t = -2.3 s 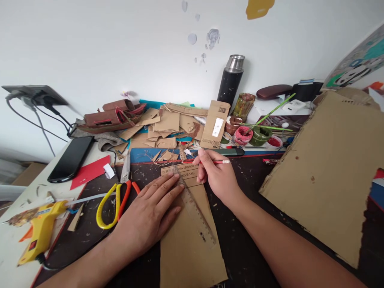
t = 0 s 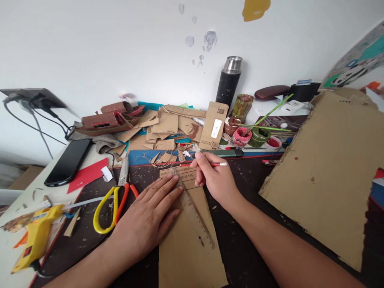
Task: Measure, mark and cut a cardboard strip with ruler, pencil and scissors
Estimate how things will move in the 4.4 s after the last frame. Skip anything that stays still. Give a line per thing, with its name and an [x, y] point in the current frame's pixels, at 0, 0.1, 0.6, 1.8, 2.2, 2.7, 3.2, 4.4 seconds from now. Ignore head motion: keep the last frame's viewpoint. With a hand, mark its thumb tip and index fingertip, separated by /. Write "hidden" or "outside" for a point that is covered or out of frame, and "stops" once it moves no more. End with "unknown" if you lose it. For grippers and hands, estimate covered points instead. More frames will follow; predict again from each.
right hand: [195, 149]/[193, 168] [195, 149]/[193, 168] [196, 149]/[192, 168] [194, 150]/[192, 169] [194, 151]/[192, 169] [191, 153]/[189, 171] [190, 154]/[189, 171] [188, 156]/[188, 173]

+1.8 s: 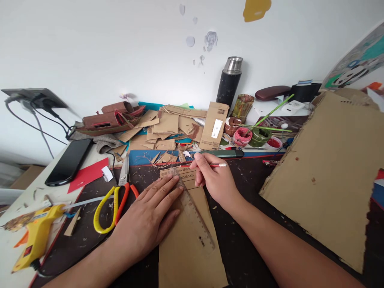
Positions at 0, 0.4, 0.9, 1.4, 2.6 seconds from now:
right hand: [195, 150]/[192, 169] [194, 151]/[192, 169] [192, 153]/[190, 171] [191, 154]/[189, 171] [189, 156]/[188, 173]

